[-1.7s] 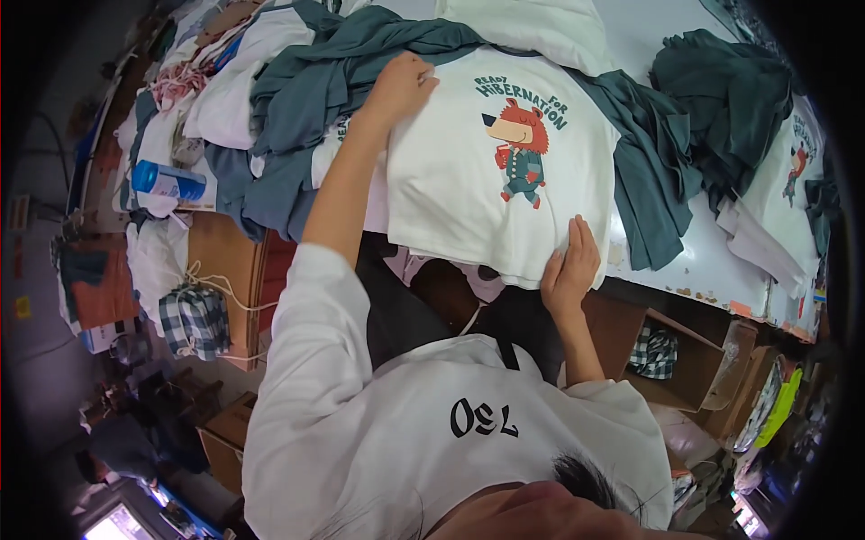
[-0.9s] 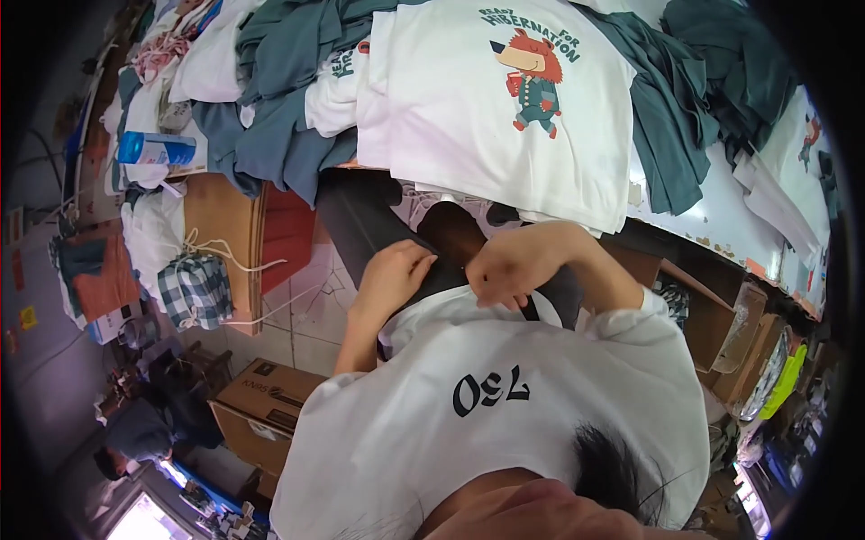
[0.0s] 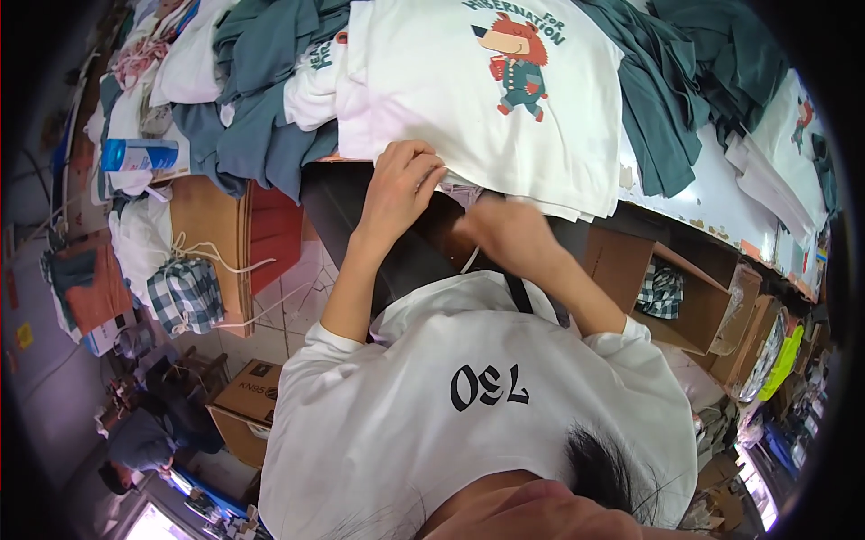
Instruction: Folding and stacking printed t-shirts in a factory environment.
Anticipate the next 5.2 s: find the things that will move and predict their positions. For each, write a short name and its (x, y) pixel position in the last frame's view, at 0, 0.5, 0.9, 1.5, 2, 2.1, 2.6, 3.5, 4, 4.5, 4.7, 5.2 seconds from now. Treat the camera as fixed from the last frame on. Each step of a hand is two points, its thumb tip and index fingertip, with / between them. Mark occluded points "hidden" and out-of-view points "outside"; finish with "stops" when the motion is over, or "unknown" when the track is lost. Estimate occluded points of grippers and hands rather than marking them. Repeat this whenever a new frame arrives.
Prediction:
white bear-print shirt with green sleeves: (500, 74) (496, 78) (500, 80) (508, 78) (496, 75) (498, 76) (495, 76) (510, 77) (507, 79) (511, 58) (514, 70) (534, 66)
left hand: (441, 176)/(435, 166) (437, 178)/(437, 171) (437, 174)/(434, 165) (417, 140)/(441, 130) (413, 127)/(424, 115) (414, 130)/(424, 118) (410, 127)/(417, 116) (425, 128)/(433, 116) (397, 131)/(439, 83) (351, 68)/outside (339, 70)/outside (314, 59)/outside
right hand: (473, 223)/(484, 222) (483, 127)/(492, 122) (466, 257)/(457, 250) (532, 184)/(538, 166) (593, 185)/(598, 169) (593, 184)/(597, 171) (605, 238)/(609, 238) (586, 267)/(591, 266) (583, 198)/(594, 176) (689, 126)/(687, 90) (710, 121)/(704, 89) (739, 123)/(738, 89)

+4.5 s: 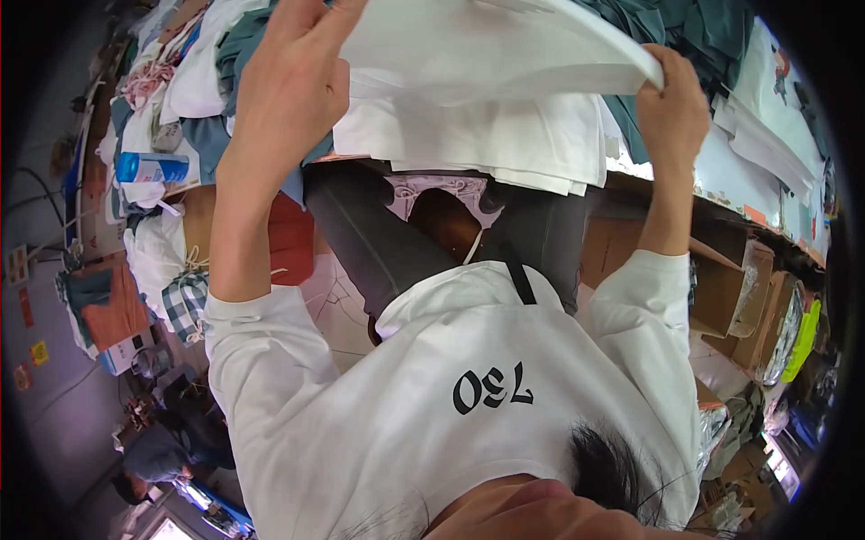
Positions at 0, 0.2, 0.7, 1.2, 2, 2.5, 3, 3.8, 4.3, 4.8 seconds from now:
white bear-print shirt with green sleeves: (480, 47) (481, 59) (499, 52) (486, 72) (492, 59) (488, 64) (492, 63) (460, 68) (461, 74) (503, 62)
left hand: (323, 66)/outside (311, 67)/outside (290, 61)/outside (330, 57)/outside unknown
right hand: (659, 79)/(647, 44) (677, 68)/(663, 38) (702, 61)/(693, 29) (591, 72)/(590, 47) outside outside (485, 11)/(486, 18) (474, 178)/(466, 178) outside outside

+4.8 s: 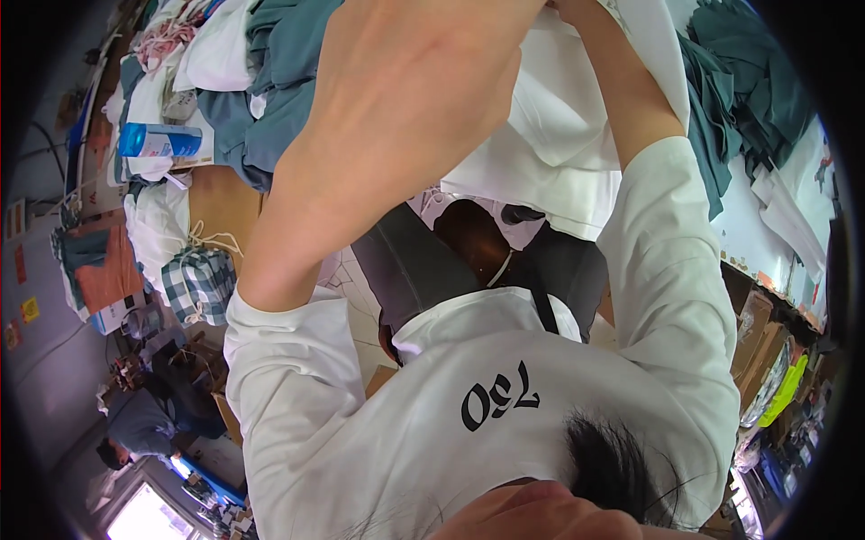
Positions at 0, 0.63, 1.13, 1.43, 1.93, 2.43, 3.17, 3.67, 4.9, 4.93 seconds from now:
white bear-print shirt with green sleeves: (557, 81) (548, 94) (563, 120) (599, 136) (575, 128) (559, 78) (558, 112) (537, 104) outside outside
right hand: outside outside (568, 21)/(571, 28) (659, 202)/(660, 211) (611, 235)/(615, 225) (666, 123)/(676, 91) (693, 220)/(691, 198) (629, 233)/(648, 216) outside outside

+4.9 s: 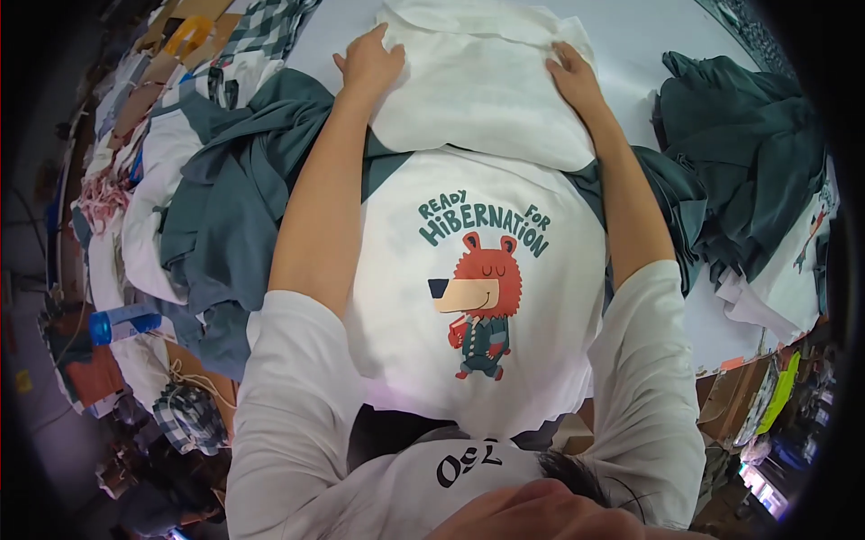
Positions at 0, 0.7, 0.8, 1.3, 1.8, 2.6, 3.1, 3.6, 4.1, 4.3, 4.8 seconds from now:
left hand: (406, 52)/(387, 21) (261, 244)/(256, 208) (299, 284)/(302, 250) (398, 308)/(409, 268) (515, 84)/(484, 64) (490, 54)/(466, 15) (621, 129)/(627, 72) (543, 235)/(550, 210) (549, 236)/(557, 211) (539, 237)/(546, 219) (417, 389)/(417, 371)
right hand: (553, 59)/(562, 45) (515, 145)/(526, 141) (512, 142)/(523, 139) (602, 289)/(606, 293) (637, 344)/(639, 332) (653, 180)/(649, 178) (619, 394)/(613, 401) (637, 151)/(634, 141) (648, 155)/(646, 149) (651, 220)/(644, 219) (575, 403)/(584, 407)

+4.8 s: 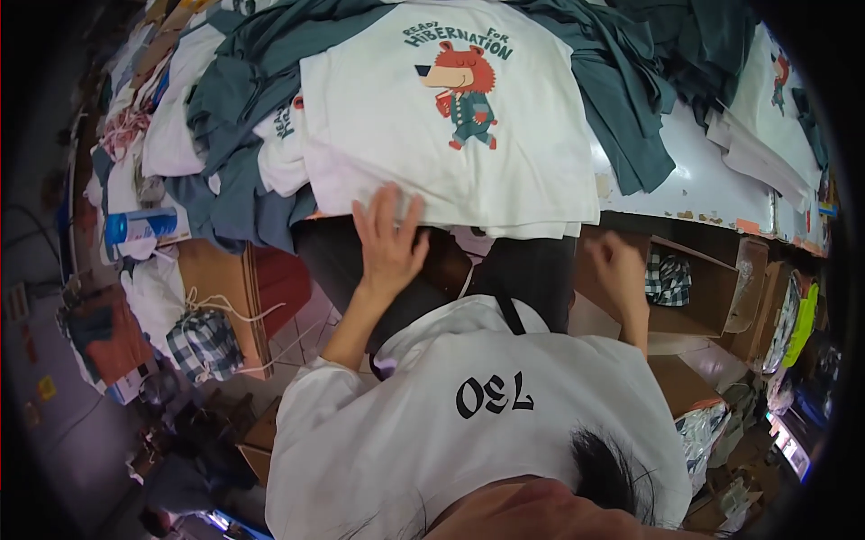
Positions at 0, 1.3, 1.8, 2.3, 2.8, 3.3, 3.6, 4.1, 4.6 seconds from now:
white bear-print shirt with green sleeves: (457, 108) (462, 117) (465, 113) (502, 137) (486, 163) (444, 134) (429, 138) (470, 154) (476, 132)
left hand: (427, 232)/(422, 192) (438, 222)/(447, 210) (432, 213)/(433, 204) (380, 86)/(419, 63) (393, 95)/(455, 41) (344, 101)/(412, 30) (320, 135)/(389, 47) (341, 142)/(453, 35) (345, 99)/(455, 9)
right hand: (595, 247)/(606, 256) (513, 227)/(518, 192) (519, 237)/(527, 213) (642, 110)/(645, 88) (582, 126)/(594, 107) (449, 41)/(444, 27) (458, 84)/(452, 82) (430, 216)/(441, 212) (582, 121)/(591, 109)

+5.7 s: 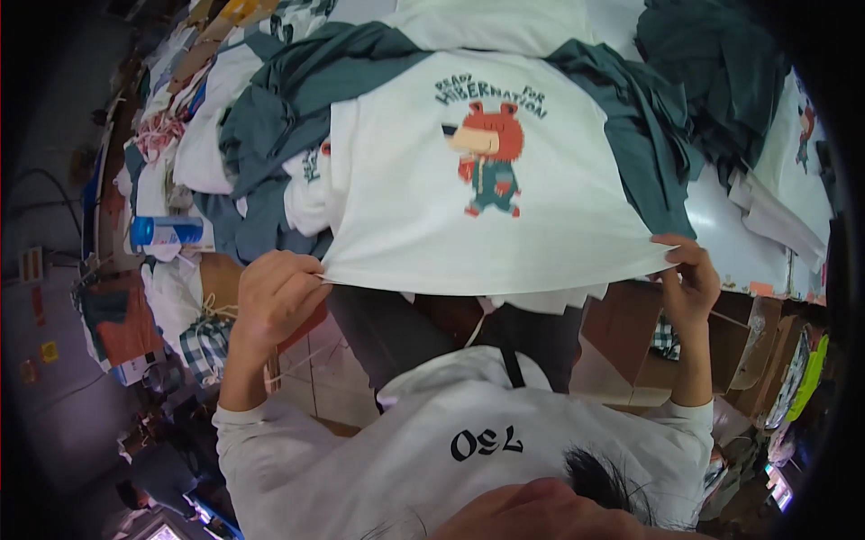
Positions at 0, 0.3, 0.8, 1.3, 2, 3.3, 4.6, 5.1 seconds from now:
white bear-print shirt with green sleeves: (487, 169) (467, 33) (470, 29) (492, 65) (492, 65) (492, 65) (492, 65) hidden
white bear-print shirt with green sleeves: hidden (473, 200) (473, 200) (478, 176) (482, 167) (480, 171) (486, 149) (464, 156)
left hand: (322, 282)/(321, 274) outside (379, 16)/outside (385, 239)/(390, 197) (394, 266)/(388, 257) (408, 241)/(379, 220) (357, 173)/(339, 162) (317, 182)/(309, 180)
right hand: (667, 257)/(670, 249) outside (553, 18)/(559, 3) (496, 261)/(496, 224) (533, 293)/(522, 276) (447, 232)/(453, 226) (475, 348)/(481, 343) (489, 139)/(490, 108)

